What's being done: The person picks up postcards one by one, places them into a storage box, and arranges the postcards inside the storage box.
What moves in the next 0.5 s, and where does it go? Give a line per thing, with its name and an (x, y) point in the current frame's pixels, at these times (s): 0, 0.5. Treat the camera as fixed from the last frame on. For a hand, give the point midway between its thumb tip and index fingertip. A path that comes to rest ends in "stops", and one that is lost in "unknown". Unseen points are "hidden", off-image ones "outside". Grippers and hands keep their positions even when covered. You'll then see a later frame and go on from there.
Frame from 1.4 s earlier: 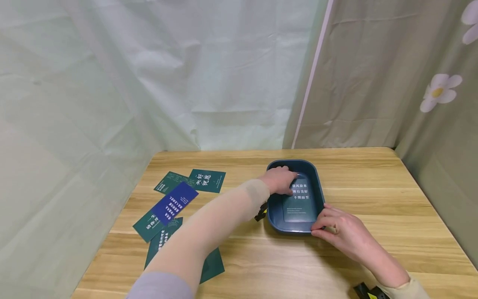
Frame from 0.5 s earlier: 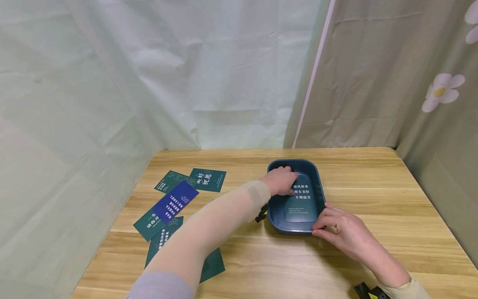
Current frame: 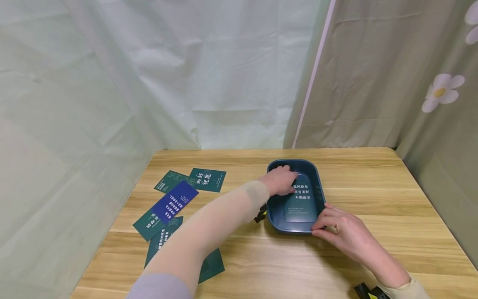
left hand: (289, 183) (286, 169)

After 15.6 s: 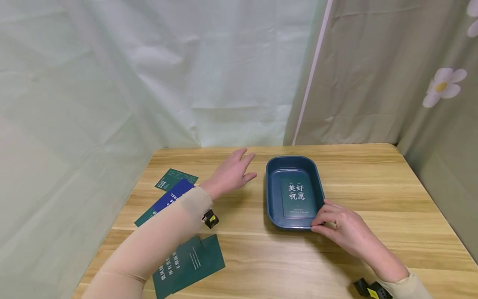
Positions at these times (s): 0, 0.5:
left hand: (247, 164) (218, 178)

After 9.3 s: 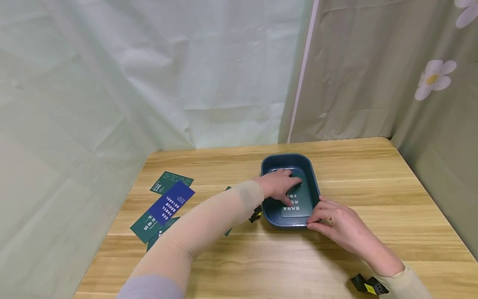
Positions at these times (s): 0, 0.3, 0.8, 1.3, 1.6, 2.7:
left hand: (290, 193) (289, 192) (288, 190) (288, 190) (288, 191) (258, 175)

